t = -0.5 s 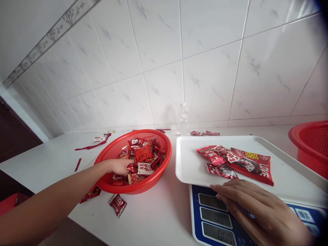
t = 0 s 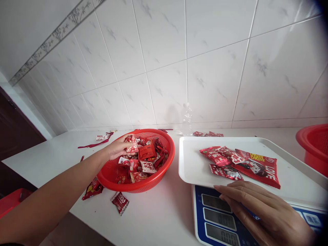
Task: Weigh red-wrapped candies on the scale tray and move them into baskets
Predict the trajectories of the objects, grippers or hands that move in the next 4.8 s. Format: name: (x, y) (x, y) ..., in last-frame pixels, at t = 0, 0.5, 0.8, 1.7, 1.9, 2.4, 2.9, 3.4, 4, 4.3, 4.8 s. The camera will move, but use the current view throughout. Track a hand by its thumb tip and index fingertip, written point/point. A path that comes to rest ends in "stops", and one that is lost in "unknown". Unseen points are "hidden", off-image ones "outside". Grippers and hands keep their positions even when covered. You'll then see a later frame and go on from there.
left hand: (137, 144)/(136, 135) (124, 183)/(130, 174) (127, 182)/(133, 179) (139, 159)/(139, 157) (141, 156)/(144, 150) (148, 176)/(160, 162) (144, 165)/(153, 156) (147, 158)/(152, 156) (155, 175)/(163, 171) (152, 161)/(156, 152) (141, 161)/(149, 146)

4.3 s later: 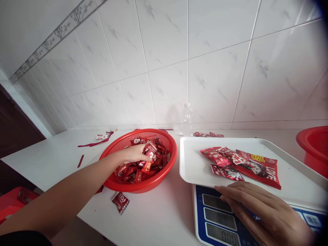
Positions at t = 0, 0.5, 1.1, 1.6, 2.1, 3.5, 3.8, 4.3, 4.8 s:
bunch of red snack bag and small candies: (240, 165) (240, 165) (240, 165) (240, 165) (240, 165) (215, 156) (210, 154) hidden hidden
left hand: (152, 161)/(157, 152) (141, 161)/(150, 146) (153, 169)/(156, 165) (154, 149)/(154, 146) (170, 158)/(170, 148) (183, 130)/(186, 131) (192, 137)/(195, 137) (232, 172)/(238, 172) (192, 162)/(208, 162)
right hand: (231, 203)/(216, 191) (232, 203)/(217, 192) (232, 202)/(216, 191) (231, 202)/(216, 191) (235, 172)/(232, 151) (210, 173)/(201, 149) (203, 156)/(201, 152) unknown

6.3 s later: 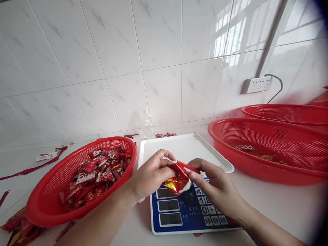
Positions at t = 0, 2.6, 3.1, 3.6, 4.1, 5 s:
large red and yellow snack bag: (178, 178) (168, 164) (172, 162) (172, 163) (172, 162) (182, 160)
small red candy packet with white ends: hidden hidden hidden hidden (148, 153) (157, 158)
small dark red candy packet with white logo: hidden hidden hidden (108, 152) (148, 133) (154, 136)
left hand: (178, 168)/(176, 162) (141, 192)/(147, 197) (116, 173)/(123, 167) (116, 155)/(117, 153) (154, 137)/(153, 139) (159, 143)/(156, 149)
right hand: (190, 169)/(188, 173) (171, 168)/(160, 157) (177, 169)/(164, 156) (177, 170)/(165, 155) (178, 168)/(165, 161) (183, 159)/(174, 155)

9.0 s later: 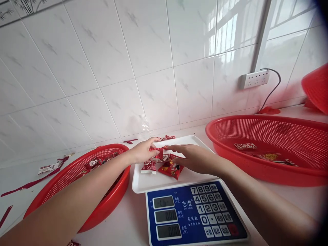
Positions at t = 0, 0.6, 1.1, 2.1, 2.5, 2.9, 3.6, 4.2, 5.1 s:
handful of red-wrapped candies: (159, 152) (162, 152) (164, 150) (167, 153) (168, 155) (163, 157) stops
left hand: (160, 153)/(161, 141) (165, 158)/(156, 147) (172, 153)/(171, 150) (174, 152)/(174, 149) (166, 157)/(166, 152) (124, 152)/(125, 152) (121, 190)/(130, 174) (87, 185)/(92, 182) (104, 178)/(110, 168)
right hand: (174, 159)/(167, 150) (176, 164)/(168, 161) (172, 165)/(168, 165) (175, 162)/(172, 157) (179, 168)/(171, 163) (178, 164)/(171, 157) (177, 167)/(171, 159) (178, 167)/(171, 159) (179, 166)/(173, 157)

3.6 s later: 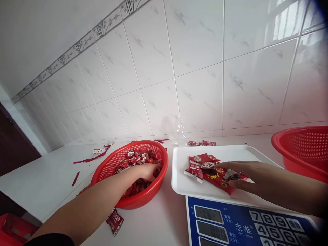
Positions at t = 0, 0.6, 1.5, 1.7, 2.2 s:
left hand: (157, 183)/(164, 171) (129, 170)/(132, 169) (144, 168)/(147, 160) (141, 158)/(138, 155) (150, 159)/(152, 150)

